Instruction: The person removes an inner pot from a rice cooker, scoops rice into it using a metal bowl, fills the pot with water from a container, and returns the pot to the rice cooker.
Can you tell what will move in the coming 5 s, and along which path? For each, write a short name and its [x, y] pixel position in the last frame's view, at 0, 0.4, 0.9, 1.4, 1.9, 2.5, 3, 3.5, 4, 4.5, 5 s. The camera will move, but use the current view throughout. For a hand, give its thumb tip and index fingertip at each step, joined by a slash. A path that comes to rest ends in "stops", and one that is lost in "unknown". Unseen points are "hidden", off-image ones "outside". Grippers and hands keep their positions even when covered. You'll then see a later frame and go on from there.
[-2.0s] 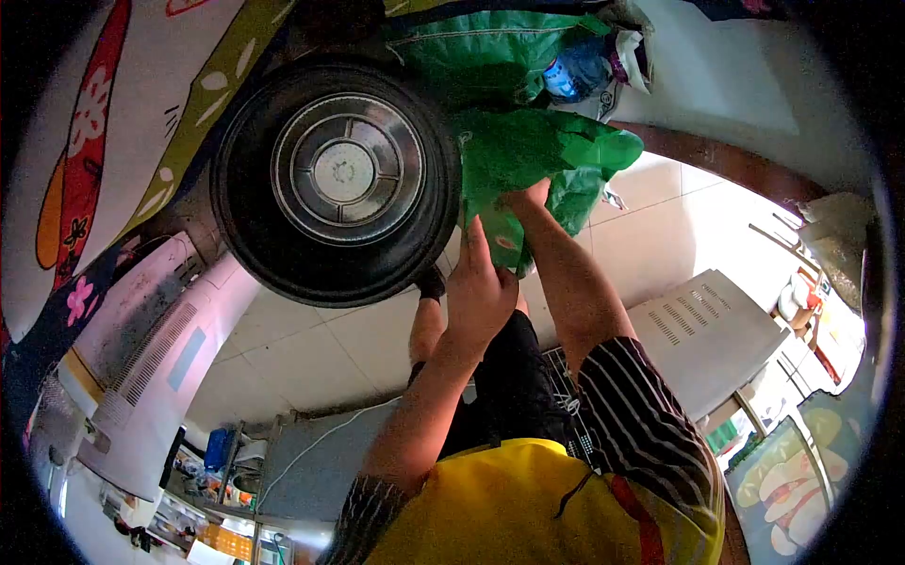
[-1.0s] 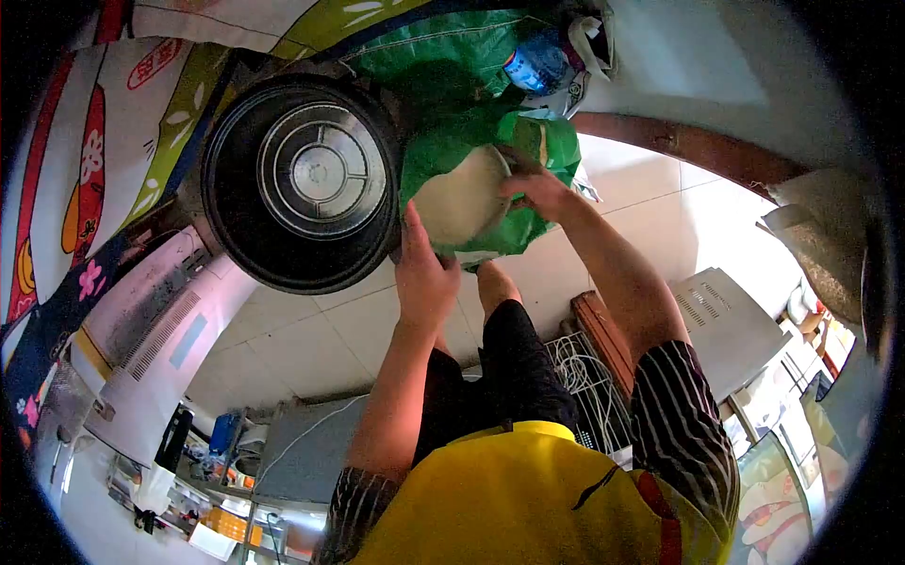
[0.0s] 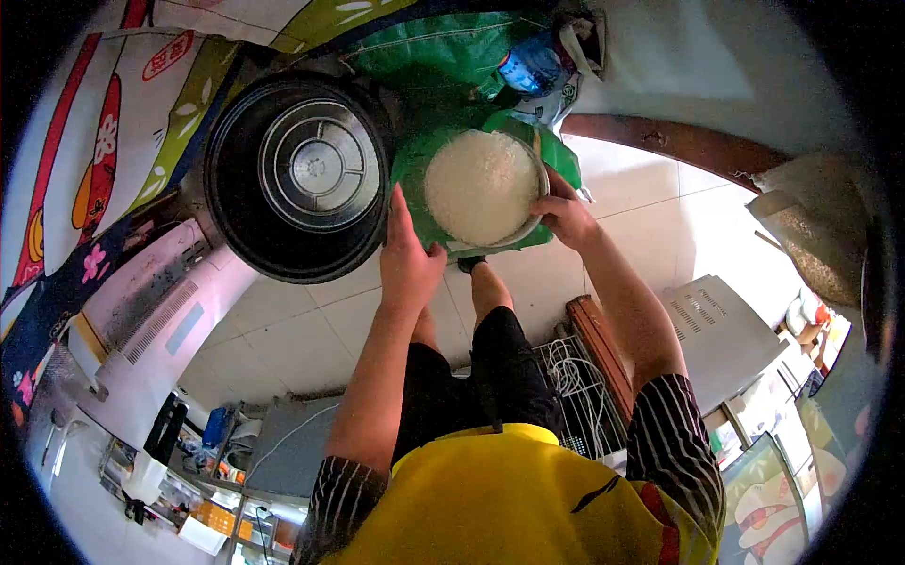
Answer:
metal bowl: [485, 188] [478, 181] [503, 203] [398, 215] [298, 209] [248, 169] [240, 205] [451, 169] [498, 166] [475, 173] [456, 179]
green rice bag: [484, 181] [485, 174] [482, 170] [586, 136] [586, 136] [586, 136] [586, 136] [586, 136] [586, 136] [514, 176] [506, 181]
left hand: [435, 243]/[394, 184] [443, 248]/[401, 185] [433, 249]/[395, 192] [380, 294]/[358, 274] [305, 277]/[294, 271] [306, 277]/[294, 274] [305, 277]/[293, 275] [305, 275]/[291, 273] [424, 230]/[415, 205] [422, 240]/[410, 195] [423, 238]/[415, 190]
right hand: [537, 207]/[525, 163] [524, 203]/[528, 165] [554, 231]/[542, 184] [468, 252]/[454, 183] [318, 224]/[350, 154] [279, 182]/[234, 116] [306, 226]/[227, 207] [500, 237]/[543, 172] [506, 165]/[531, 140] [448, 176]/[485, 140] [458, 175]/[472, 139]

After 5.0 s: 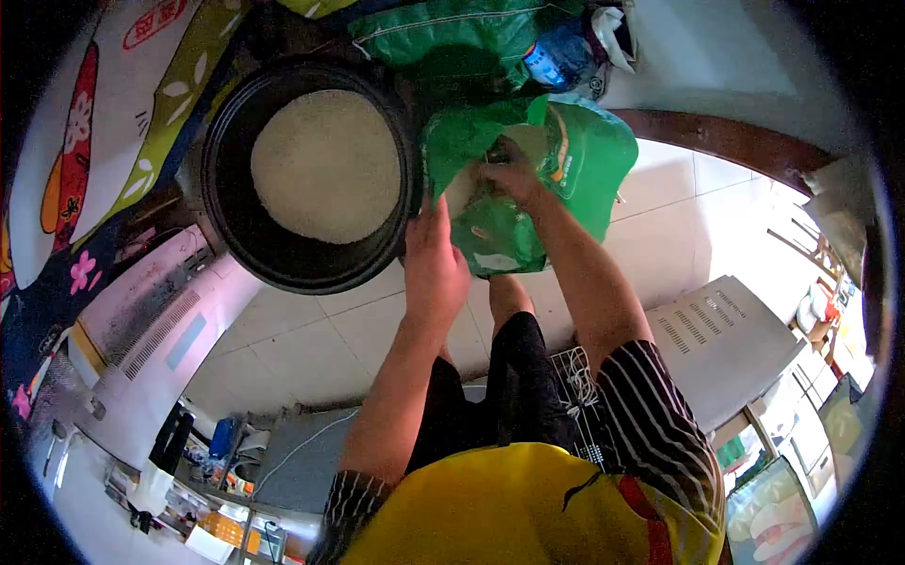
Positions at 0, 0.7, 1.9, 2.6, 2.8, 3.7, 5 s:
metal bowl: [478, 178] [496, 179] [536, 187] [441, 173] [380, 159] [320, 121] [515, 163]
green rice bag: [526, 181] [528, 181] [521, 181] [554, 169] stops
left hand: [448, 243]/[439, 187] [445, 238]/[431, 180] [452, 237]/[423, 178] [351, 315]/[333, 304] [309, 302]/[295, 295] [307, 283]/[299, 283] [208, 180]/[211, 181]
right hand: [481, 173]/[493, 135] [551, 195]/[541, 162] [594, 219]/[576, 178] [420, 248]/[435, 153] [319, 226]/[365, 134] [300, 218]/[182, 202] [394, 231]/[403, 216]

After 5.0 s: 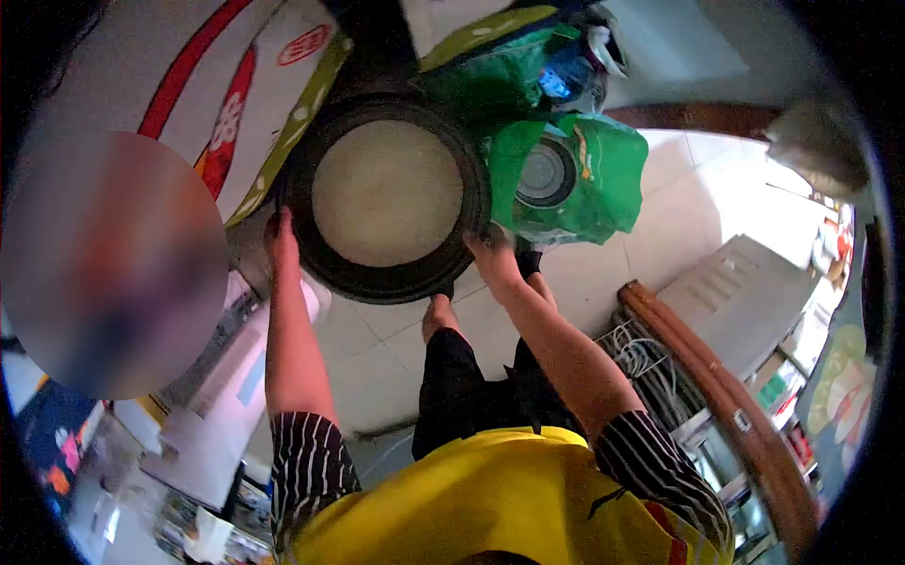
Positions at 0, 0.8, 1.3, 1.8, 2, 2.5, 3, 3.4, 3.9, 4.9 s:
black inner pot: [385, 199] [540, 332] [763, 322] [835, 259] [849, 253] [859, 261] [847, 299] [850, 291] [858, 274] hidden
left hand: [283, 210]/[280, 213] [377, 368]/[378, 336] [779, 274]/[767, 268] [851, 208]/[846, 207] unknown
right hand: [469, 234]/[471, 223] [656, 355]/[648, 344] [794, 351]/[790, 342] [837, 315]/[832, 312] [848, 305]/[844, 302] [855, 301]/[853, 299] [842, 333]/[841, 332] [846, 321]/[844, 319] [855, 297]/[854, 296] unknown

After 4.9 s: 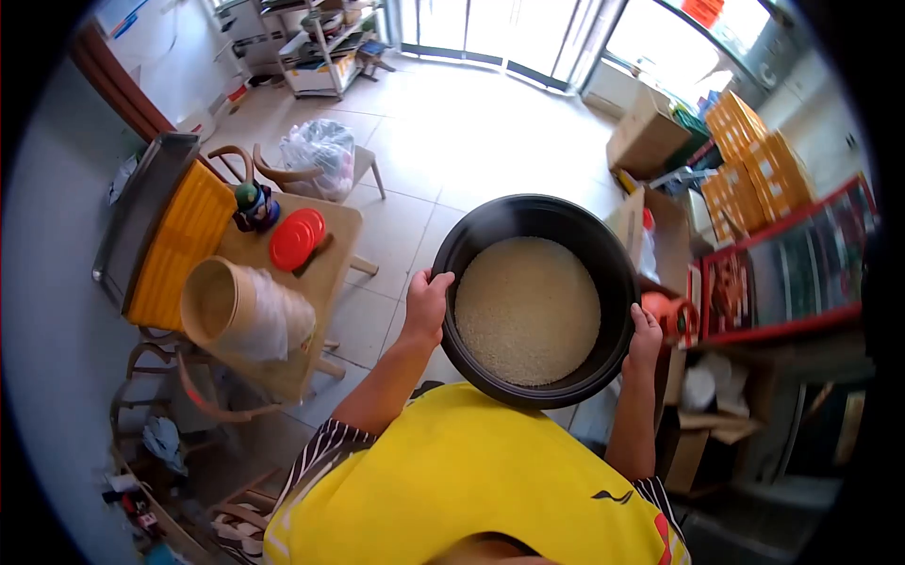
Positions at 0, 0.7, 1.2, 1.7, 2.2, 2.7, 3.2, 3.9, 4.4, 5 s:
black inner pot: [534, 301] [419, 39] [344, 16] [268, 28] [216, 36] [211, 16] outside outside stops
left hand: [447, 279]/[446, 275] [363, 37]/[362, 45] [309, 19]/[311, 24] [239, 32]/[240, 36] [193, 41]/[194, 41] [187, 21]/[187, 24] [199, 1]/[200, 5] [200, 9]/[203, 11] [191, 83]/[190, 88] [198, 74]/[198, 78]
right hand: [633, 312]/[629, 308] [471, 11]/[468, 16] outside [286, 3]/[286, 7] [230, 15]/[231, 18] outside outside outside outside outside

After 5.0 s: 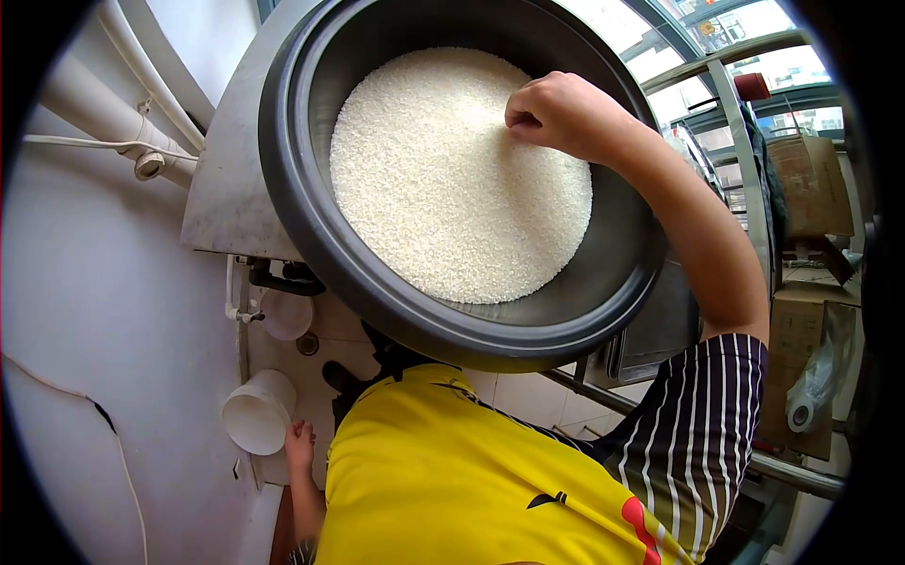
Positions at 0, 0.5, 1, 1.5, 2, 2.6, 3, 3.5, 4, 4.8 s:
small yellowish grain: hidden [539, 110] [549, 127] [604, 144] [622, 164] [493, 384] [417, 477] [401, 478] [417, 468] [434, 424]
left hand: [306, 424]/[304, 422] [308, 443]/[306, 442] [304, 431]/[301, 429] [305, 441]/[302, 439] [293, 449]/[290, 447] [292, 426]/[289, 419] [378, 476]/[372, 462] [393, 482]/[387, 471] [407, 474]/[404, 463] [429, 443]/[426, 428]
right hand: [525, 123]/[528, 122] [548, 109]/[547, 109] [557, 125]/[560, 123] [619, 145]/[599, 142] [629, 165]/[618, 165] [670, 420]/[652, 402] [423, 477]/[405, 474] [409, 478]/[394, 474] [425, 470]/[411, 467] [441, 425]/[434, 422]

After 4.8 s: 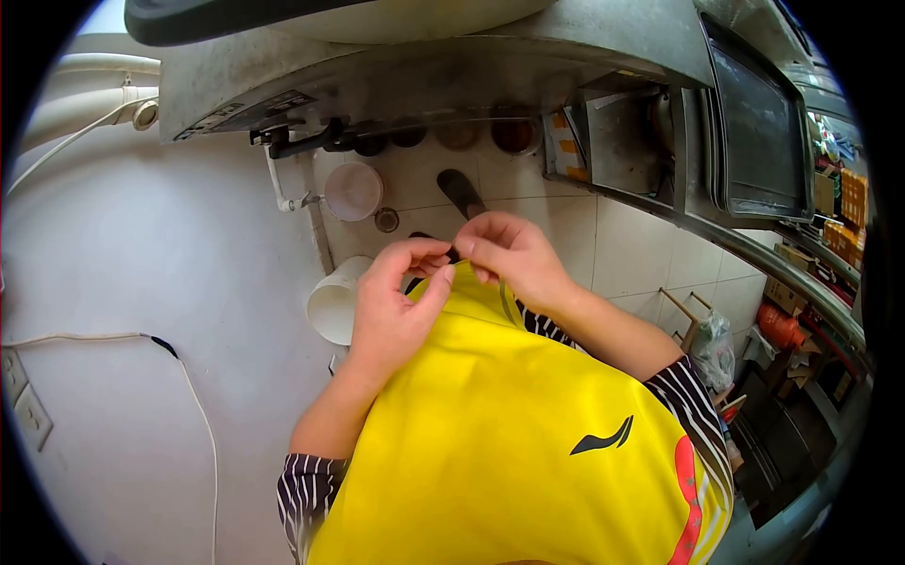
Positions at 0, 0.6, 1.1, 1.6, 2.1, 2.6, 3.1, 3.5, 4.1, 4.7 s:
left hand: [444, 272]/[438, 250] [387, 276]/[383, 262] [360, 314]/[353, 313] [364, 299]/[358, 297] [359, 287]/[353, 278] [355, 278]/[351, 266] [329, 252]/[316, 243] [306, 198]/[292, 192] [305, 189]/[302, 196] [301, 191]/[300, 197]
right hand: [463, 246]/[458, 245] [525, 146]/[524, 133] [519, 170]/[519, 167] [535, 181]/[533, 169] [605, 238]/[606, 233] [549, 193]/[551, 191] [522, 217]/[527, 217] [536, 297]/[539, 298] [516, 282]/[519, 282] [515, 308]/[517, 298]

